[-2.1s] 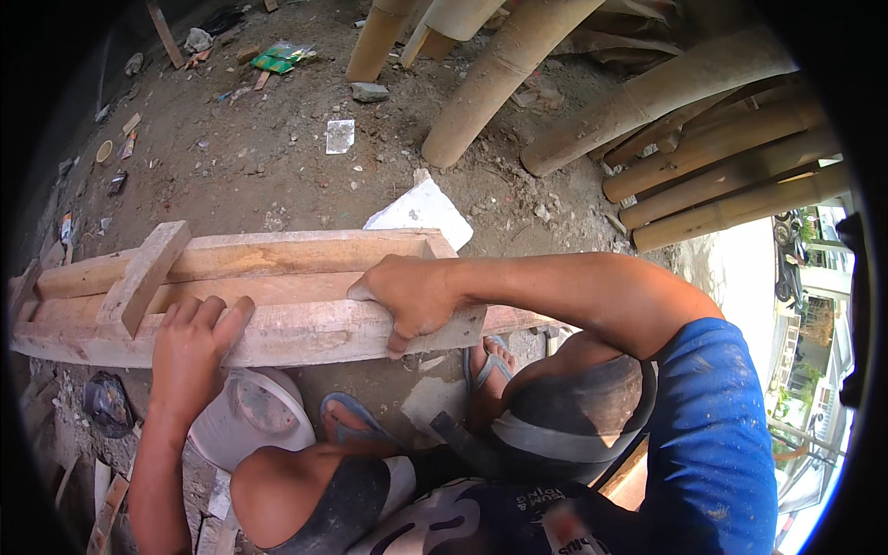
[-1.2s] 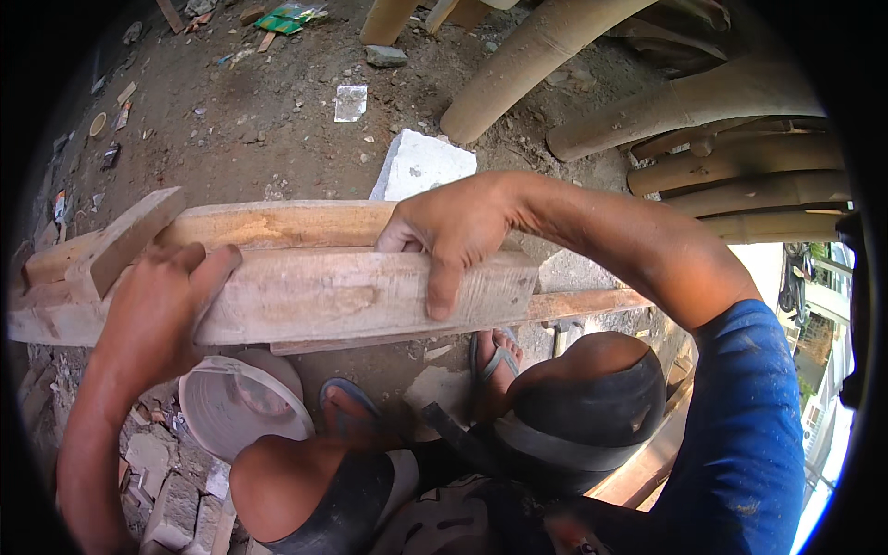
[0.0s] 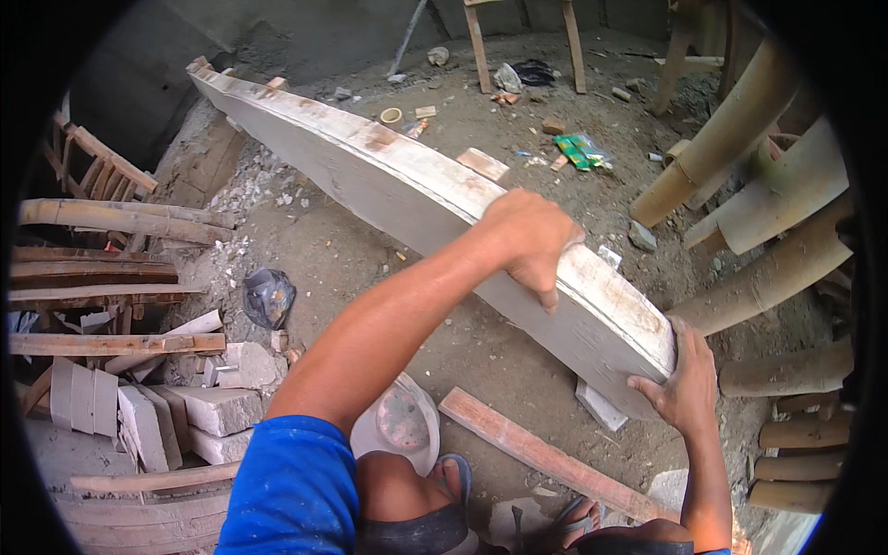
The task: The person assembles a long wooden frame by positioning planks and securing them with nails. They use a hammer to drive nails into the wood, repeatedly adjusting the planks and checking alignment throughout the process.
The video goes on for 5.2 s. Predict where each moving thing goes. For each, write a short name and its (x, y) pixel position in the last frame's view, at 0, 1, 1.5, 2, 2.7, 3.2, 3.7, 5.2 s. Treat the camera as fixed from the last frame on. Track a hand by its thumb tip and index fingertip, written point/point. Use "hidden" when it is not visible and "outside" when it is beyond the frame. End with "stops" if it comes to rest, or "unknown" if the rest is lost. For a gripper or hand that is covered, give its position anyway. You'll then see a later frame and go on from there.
long wooden formwork frame: (451, 222) (507, 280) (533, 282) (548, 299) (554, 302) (534, 297) (546, 314) (510, 372)
long reddish wooden plank: (576, 473) (676, 382) (682, 350) (707, 380) (700, 381) (687, 352) (678, 353) (657, 436)
left hand: (539, 306)/(559, 244) (520, 293)/(548, 222) (525, 295)/(563, 175) (529, 292)/(569, 204) (511, 260)/(570, 181) (535, 287)/(581, 191) (531, 286)/(574, 191) (466, 349)/(499, 276)
right hand: (637, 387)/(676, 320) (712, 496)/(745, 454) (711, 456)/(740, 404) (718, 448)/(741, 395) (649, 449)/(678, 444) (622, 398)/(643, 358) (622, 372)/(637, 341) (706, 473)/(697, 439)

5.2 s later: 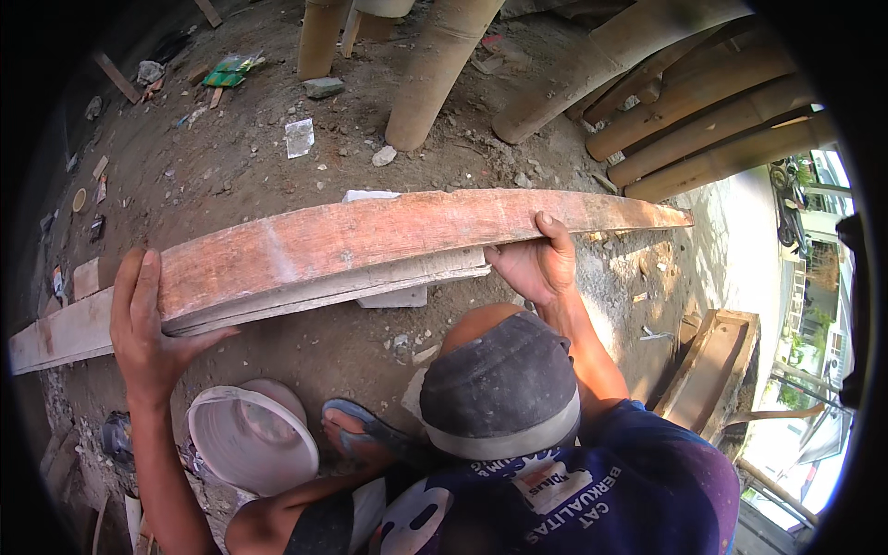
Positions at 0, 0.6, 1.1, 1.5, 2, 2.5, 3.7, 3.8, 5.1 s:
long wooden formwork frame: (229, 314) (168, 324) (115, 308) (94, 310) (95, 316) (88, 291) (210, 270) (211, 267) (180, 294)
long reddish wooden plank: (437, 226) (381, 231) (414, 215) (385, 207) (378, 222) (453, 225) (543, 190) (543, 190) (507, 197)
left hand: (211, 327)/(150, 254) (216, 316)/(146, 237) (231, 297)/(163, 233) (223, 294)/(186, 223) (213, 293)/(197, 238) (201, 310)/(172, 241) (193, 255)/(178, 182) (194, 252)/(178, 181) (195, 275)/(173, 200)
right hand: (543, 214)/(503, 194) (533, 220)/(494, 198) (544, 213)/(502, 193) (531, 214)/(510, 206) (540, 234)/(512, 221) (501, 235)/(456, 233) (465, 460)/(461, 451) (464, 464)/(457, 457) (538, 417)/(544, 410)

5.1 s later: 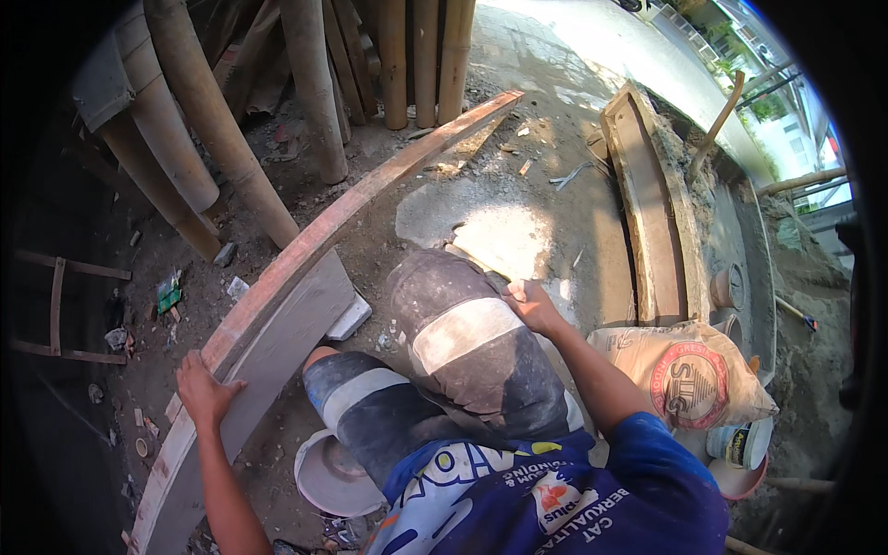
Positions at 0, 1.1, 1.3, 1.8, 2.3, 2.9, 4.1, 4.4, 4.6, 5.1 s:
long wooden formwork frame: (236, 402) (244, 401) (189, 435) (196, 436) (199, 441) (200, 440) (247, 392) (202, 438) stops
long reddish wooden plank: (340, 218) (357, 247) (327, 261) (312, 266) (302, 254) (299, 256) (335, 236) (324, 241) (315, 246) (311, 251)
claw hammer with wooden handle: (486, 268) (481, 270) (480, 270) (480, 270) (480, 270) hidden (467, 256) (471, 255) (468, 259) (320, 168)
metal nail: hidden hidden hidden (268, 257) (199, 347) (196, 363) (190, 373) (192, 369) (193, 366) (197, 359)
left hand: (237, 388)/(200, 360) (238, 419)/(199, 387) (244, 407)/(206, 381) (248, 399)/(208, 372) (252, 363)/(207, 360) (217, 352)/(210, 347) (206, 372)/(201, 361) (216, 365)/(211, 356) (220, 361)/(214, 350) (222, 355)/(217, 345)
right hand: (499, 305)/(504, 298) (369, 233)/(363, 227) (389, 245)/(383, 238) (293, 254)/(297, 240) (210, 331)/(206, 319) (203, 346)/(195, 336) (496, 284)/(508, 268) (502, 277)/(508, 261) (504, 278)/(505, 264) (475, 185)/(460, 155)

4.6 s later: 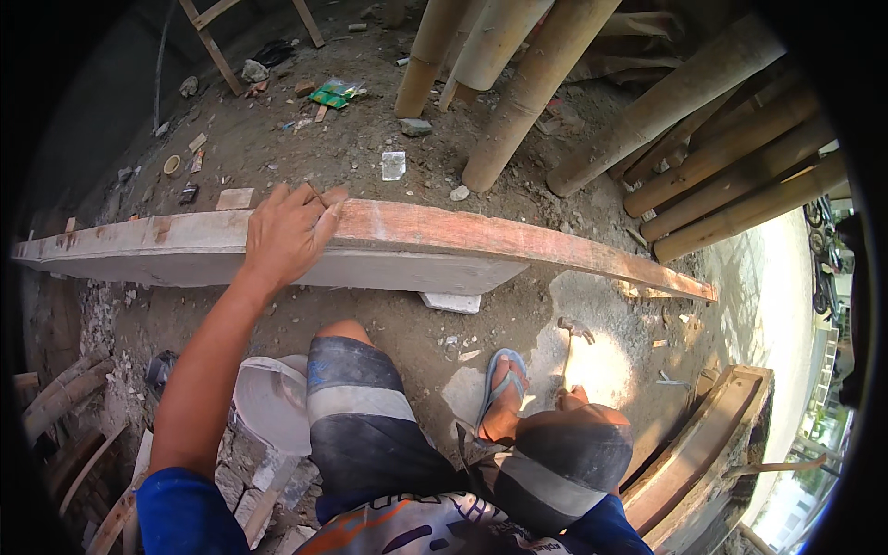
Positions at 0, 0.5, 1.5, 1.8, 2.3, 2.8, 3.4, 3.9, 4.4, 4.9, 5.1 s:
long reddish wooden plank: (527, 243) (523, 244) (490, 238) (541, 247) (534, 246) (536, 246) (528, 237) (525, 243) (525, 242) (524, 243) (532, 249)
claw hammer with wooden handle: (570, 364) (712, 302) (207, 194) (364, 228) (415, 280) (405, 301) (176, 348) hidden hidden hidden (335, 309)
metal nail: (309, 192) (320, 195) (320, 198) (321, 205) stops
left hand: (333, 214)/(337, 196) (340, 211)/(344, 196) (343, 211)/(346, 196) (353, 224)/(336, 196) (334, 258)/(323, 197) (320, 258)/(315, 201) stops
right hand: (563, 395)/(575, 388) (679, 376)/(693, 342) (488, 283)/(482, 204) (485, 299)/(494, 240) (470, 339)/(486, 294) (475, 353)/(485, 290) (476, 326)/(499, 288) (499, 277)/(553, 227) unknown

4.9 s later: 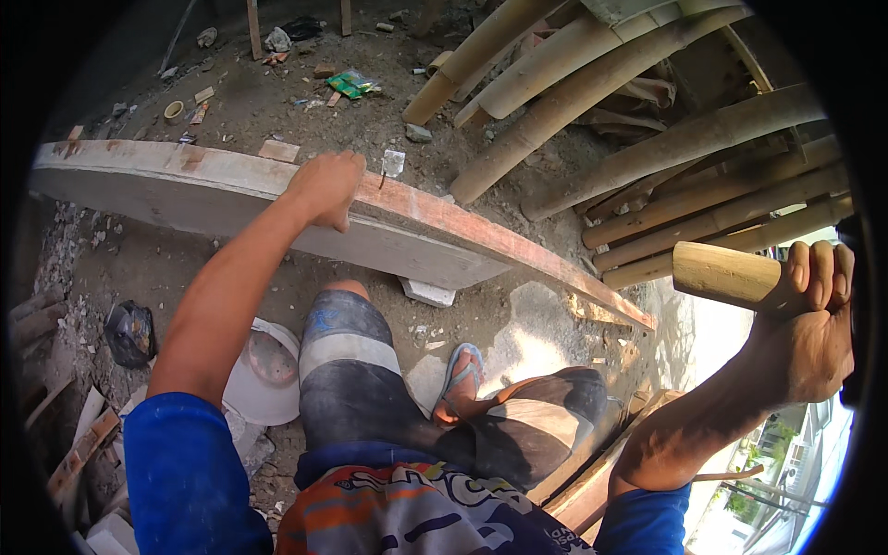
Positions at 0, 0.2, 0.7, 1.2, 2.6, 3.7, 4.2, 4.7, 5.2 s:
long wooden formwork frame: (250, 196) (249, 196) (252, 197) (253, 196) (252, 196) (310, 224) (300, 220) (254, 160) hidden
long reddish wooden plank: (513, 247) (520, 252) (523, 251) (512, 246) (512, 245) (526, 253) (529, 267) (514, 285) (517, 295)
claw hammer with wooden handle: (777, 280) (459, 238) (468, 201) (731, 260) (730, 253) (607, 373) (509, 357) (543, 368) (543, 368)
left hand: (338, 224)/(348, 176) (336, 225)/(348, 176) (337, 221)/(348, 174) (338, 224)/(349, 177) (340, 219)/(351, 172) (347, 219)/(344, 168) (345, 237)/(337, 180) (358, 240)/(323, 180) (346, 230)/(332, 177)

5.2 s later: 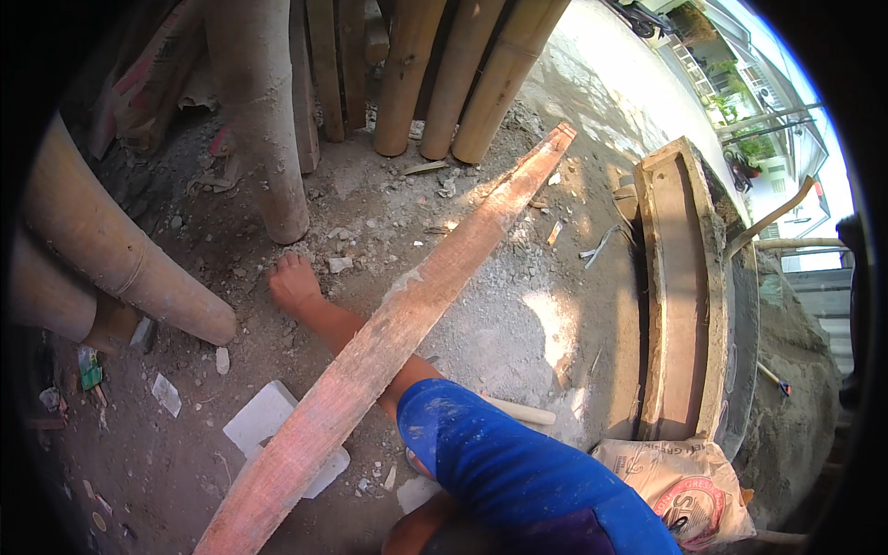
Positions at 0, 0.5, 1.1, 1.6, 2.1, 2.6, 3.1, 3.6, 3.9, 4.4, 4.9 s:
long reddish wooden plank: (388, 340) (378, 353) (363, 371) (264, 453) (286, 440) (299, 422) stops
claw hammer with wooden handle: (506, 409) (506, 409) (506, 409) (506, 409) (506, 409) (486, 410) (466, 411) (446, 412) (459, 389) (491, 424) (346, 470)
right hand: (274, 281)/(275, 274) (384, 399)/(376, 384) (411, 408)/(394, 403) (282, 414)/(265, 411) (274, 432)/(251, 427) (276, 490)/(260, 489) (263, 488)/(252, 492) (455, 398)/(455, 379) (483, 400)/(485, 382) (505, 454)/(504, 428) (446, 485)/(427, 439)

